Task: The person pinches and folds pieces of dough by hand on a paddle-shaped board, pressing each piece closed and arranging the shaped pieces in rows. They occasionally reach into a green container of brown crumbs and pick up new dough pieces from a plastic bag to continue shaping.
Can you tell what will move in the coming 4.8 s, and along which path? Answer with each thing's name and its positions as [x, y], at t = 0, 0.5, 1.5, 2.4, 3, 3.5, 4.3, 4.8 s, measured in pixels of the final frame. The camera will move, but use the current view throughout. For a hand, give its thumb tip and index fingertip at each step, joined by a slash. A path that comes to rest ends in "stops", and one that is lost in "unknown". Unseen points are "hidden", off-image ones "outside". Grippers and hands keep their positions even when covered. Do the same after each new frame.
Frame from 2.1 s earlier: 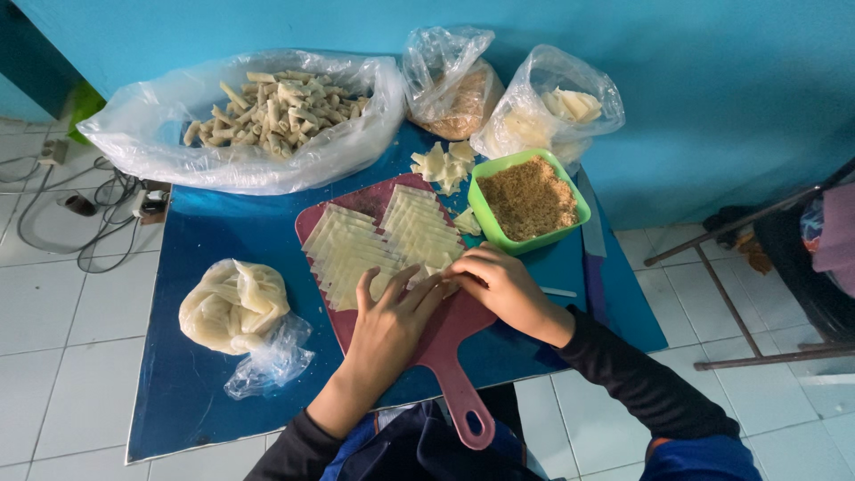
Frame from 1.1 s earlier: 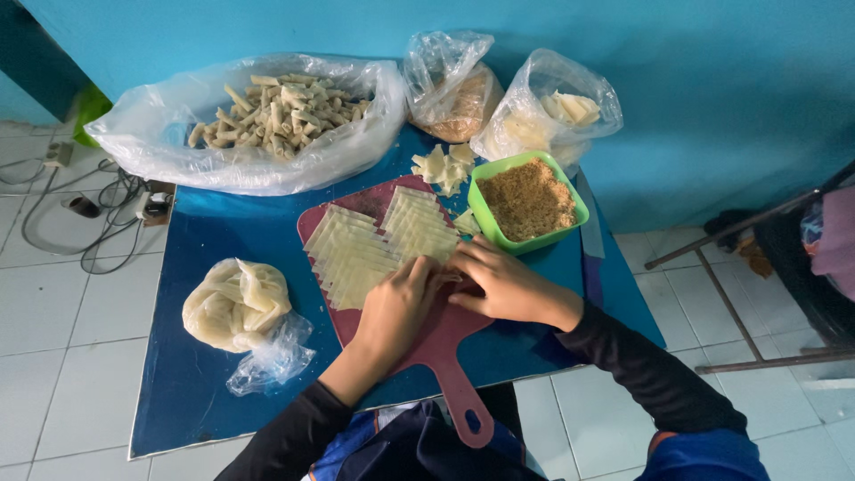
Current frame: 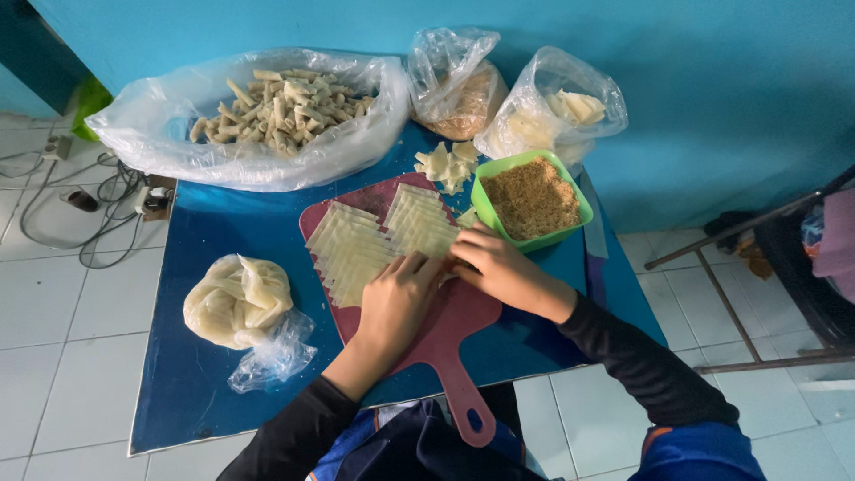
left hand: [443, 281]/[439, 267] [446, 286]/[436, 278] [440, 283]/[437, 276] [440, 277]/[435, 274] [443, 278]/[438, 266] [434, 275]/[433, 263] stops
right hand: [455, 273]/[453, 257] [458, 284]/[455, 268] [450, 274]/[453, 262] [484, 280]/[469, 267] [453, 273]/[455, 262] [454, 270]/[448, 259] [455, 267]/[449, 257] [453, 263]/[450, 253]

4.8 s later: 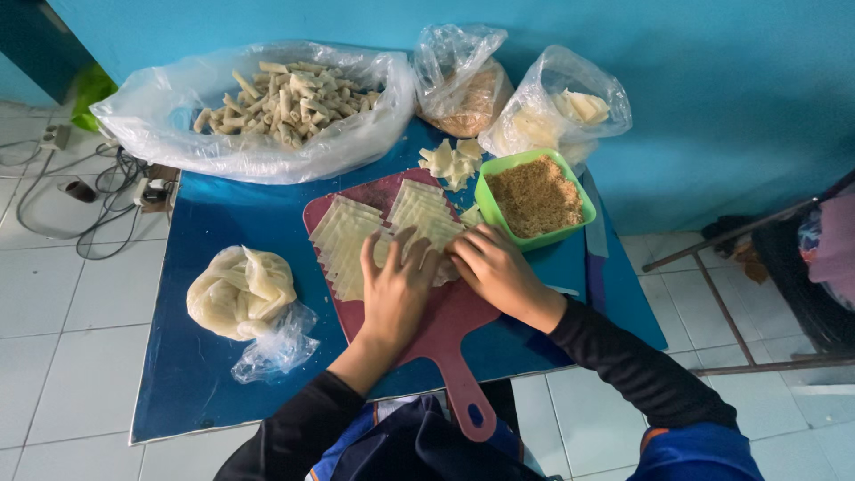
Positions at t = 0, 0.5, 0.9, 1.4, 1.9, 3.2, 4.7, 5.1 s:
thin pale dough wrapper: [444, 259] [439, 255] [437, 241] [444, 236] [447, 226] hidden hidden hidden
left hand: [428, 271]/[431, 254] [420, 263]/[421, 231] [443, 296]/[432, 270] [443, 294]/[437, 272] [433, 298]/[436, 268] [346, 296]/[338, 292] [377, 287]/[349, 295] [372, 296]/[345, 296]
right hand: [454, 260]/[452, 250] [460, 256]/[446, 242] [447, 240]/[444, 228] [459, 235]/[451, 220] [452, 222]/[458, 214] [515, 211]/[514, 205] [390, 285]/[383, 272] [396, 284]/[391, 271]

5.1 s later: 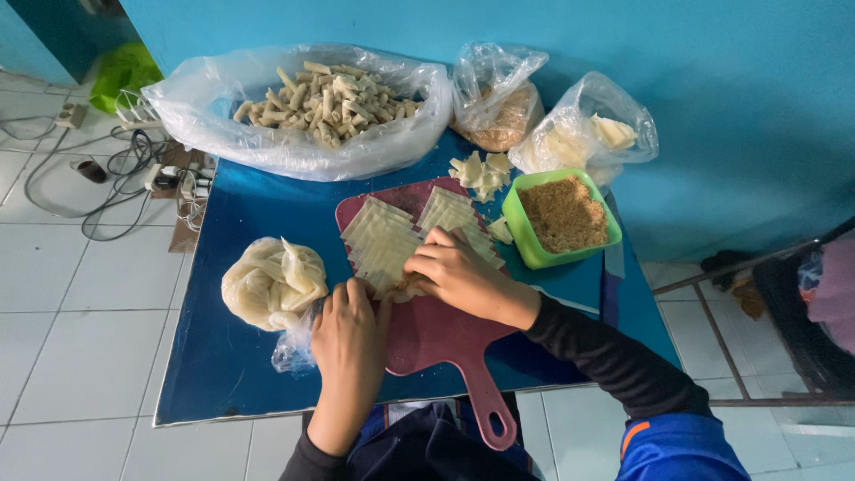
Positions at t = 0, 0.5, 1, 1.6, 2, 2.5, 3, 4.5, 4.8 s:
thin pale dough wrapper: [391, 278] [391, 278] [391, 278] [391, 278] [391, 278] [409, 283] [408, 282] [402, 285] [399, 284]
left hand: [389, 299]/[363, 296] [378, 294]/[366, 302] [390, 289]/[379, 290] [387, 291]/[381, 284] [388, 294]/[386, 285] stops
right hand: [414, 289]/[410, 276] [411, 286]/[406, 275] [563, 213]/[563, 204] [569, 232]/[584, 233] [569, 216]/[554, 202] [439, 283]/[440, 274] [435, 278]/[443, 270] [417, 282]/[414, 273] [413, 286]/[409, 274]

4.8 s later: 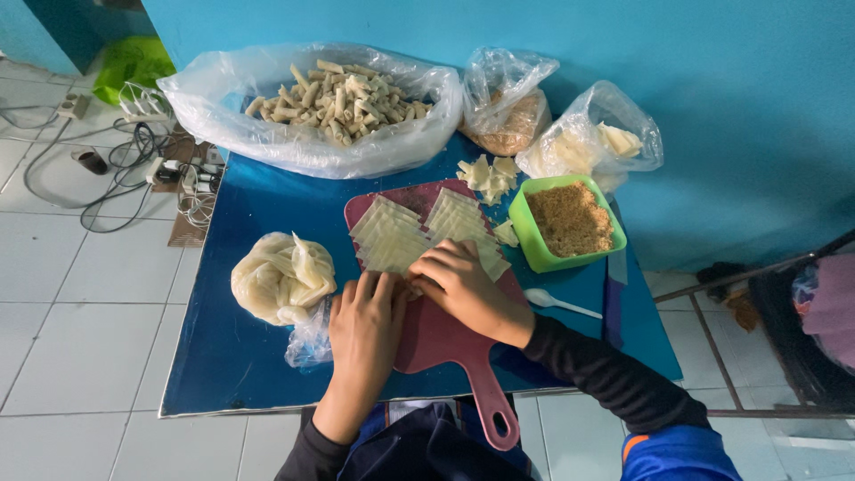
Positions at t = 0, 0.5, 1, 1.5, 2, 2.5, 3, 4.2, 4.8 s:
left hand: [404, 292]/[395, 284] [394, 299]/[391, 288] [381, 317]/[386, 292] [388, 312]/[407, 292] [399, 287]/[391, 283] [397, 286]/[392, 278] [395, 284]/[389, 279] [398, 283]/[394, 277] [391, 300]/[394, 287]
right hand: [417, 286]/[413, 274] [441, 299]/[414, 283] [436, 297]/[412, 284] [429, 292]/[412, 285] [422, 290]/[414, 284] [407, 291]/[408, 273] [410, 294]/[410, 276] [407, 292]/[411, 275] [405, 282]/[409, 273]

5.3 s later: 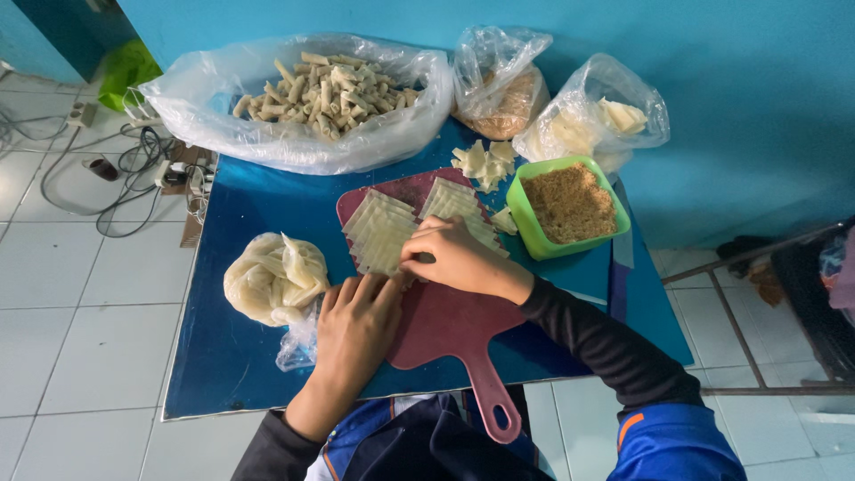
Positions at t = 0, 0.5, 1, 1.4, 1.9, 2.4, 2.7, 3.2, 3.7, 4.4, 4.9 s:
thin pale dough wrapper: [402, 275] [404, 276] [402, 275] [405, 272] [405, 275] [402, 271] [402, 270] [401, 267] [396, 261] [397, 265] [393, 255]
left hand: [397, 298]/[399, 283] [399, 302]/[397, 286] [393, 275]/[388, 268] [395, 279]/[394, 269] [392, 297]/[396, 279] [395, 279]/[392, 274] [393, 277]/[390, 271] [392, 272]/[386, 267] [389, 267]/[382, 260] [379, 291]/[383, 256] [381, 294]/[380, 253]
right hand: [405, 269]/[408, 263] [407, 270]/[406, 262] [408, 286]/[406, 266] [414, 276]/[412, 262] [419, 279]/[417, 268] [412, 276]/[408, 261] [410, 272]/[409, 258] [409, 270]/[406, 257] [409, 264]/[407, 251] [409, 268]/[405, 255] [413, 267]/[398, 248]

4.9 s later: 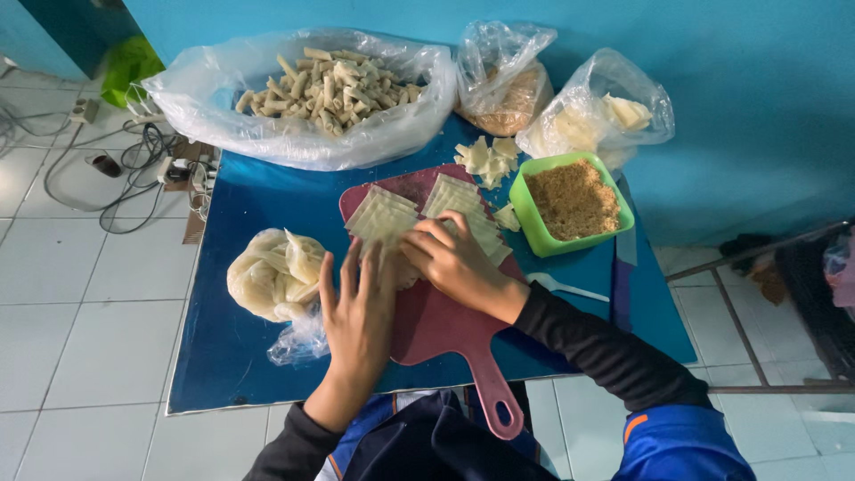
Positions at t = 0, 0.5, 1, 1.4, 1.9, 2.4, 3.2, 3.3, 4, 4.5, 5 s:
thin pale dough wrapper: [395, 251] [400, 230] [401, 220] [414, 257] [411, 262] [409, 263] hidden hidden hidden hidden hidden
left hand: [383, 291]/[382, 250] [391, 313]/[399, 272] [387, 305]/[393, 264] [396, 286]/[401, 251] [403, 274]/[392, 255] [408, 280]/[399, 260] [394, 293]/[390, 266] [394, 291]/[387, 267] [370, 281]/[358, 286] [380, 296]/[382, 269] [444, 276]/[430, 274]
right hand: [416, 263]/[400, 245] [414, 236]/[411, 223] [415, 208]/[399, 215] [425, 248]/[406, 254] [435, 264]/[418, 250] [431, 260]/[418, 250] [559, 159]/[567, 154] [574, 180]/[568, 177] [541, 222]/[540, 217] [550, 197]/[554, 194] [467, 261]/[467, 252]

